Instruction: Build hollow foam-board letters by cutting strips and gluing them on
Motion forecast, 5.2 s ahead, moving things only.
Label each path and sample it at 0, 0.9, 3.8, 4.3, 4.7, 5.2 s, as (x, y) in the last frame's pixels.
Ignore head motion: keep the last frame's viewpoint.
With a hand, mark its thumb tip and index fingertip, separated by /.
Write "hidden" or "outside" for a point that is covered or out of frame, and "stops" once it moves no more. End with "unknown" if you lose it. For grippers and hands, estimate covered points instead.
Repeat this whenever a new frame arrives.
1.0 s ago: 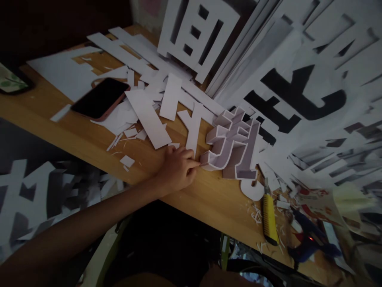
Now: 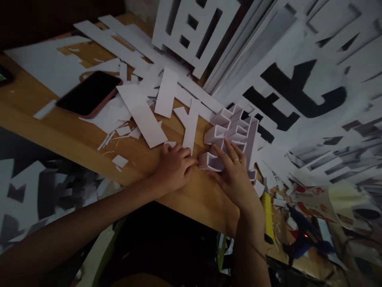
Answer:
left hand: (190, 164)/(197, 165) (205, 160)/(204, 161) (193, 166)/(189, 164) (198, 165)/(195, 167) stops
right hand: (212, 167)/(212, 145) (210, 168)/(209, 150) (215, 170)/(213, 155) (213, 172)/(212, 153) (219, 170)/(213, 152) (218, 168)/(212, 151)

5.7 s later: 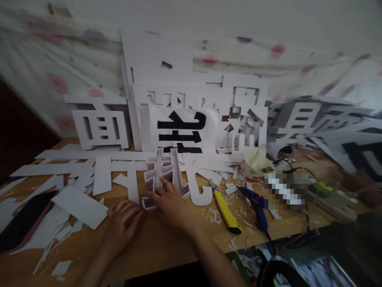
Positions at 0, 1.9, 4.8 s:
left hand: (142, 211)/(143, 213) (145, 199)/(143, 210) unknown

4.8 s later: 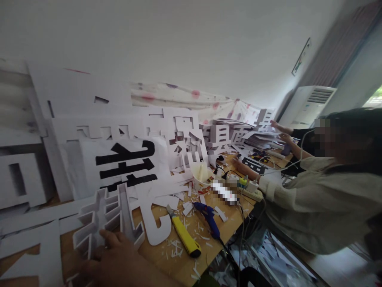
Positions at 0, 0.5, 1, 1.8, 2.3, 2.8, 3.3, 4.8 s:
right hand: (87, 277)/(84, 267) (85, 278)/(83, 267) (95, 271)/(85, 263) (96, 277)/(83, 269) (95, 278)/(79, 268) (94, 280)/(81, 267) (96, 280)/(81, 267) (93, 282)/(80, 266)

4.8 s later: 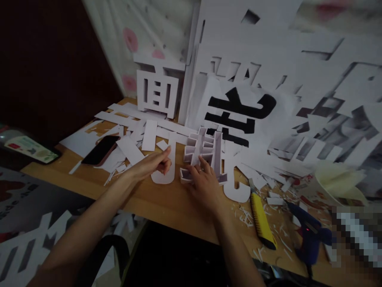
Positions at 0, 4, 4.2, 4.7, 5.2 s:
left hand: (173, 148)/(166, 174) (209, 205)/(206, 201) (223, 197)/(219, 215) (217, 192)/(212, 221) (199, 192)/(213, 185)
right hand: (189, 182)/(185, 168) (220, 207)/(213, 214) (239, 204)/(226, 214) (242, 209)/(230, 219) (243, 205)/(237, 207)

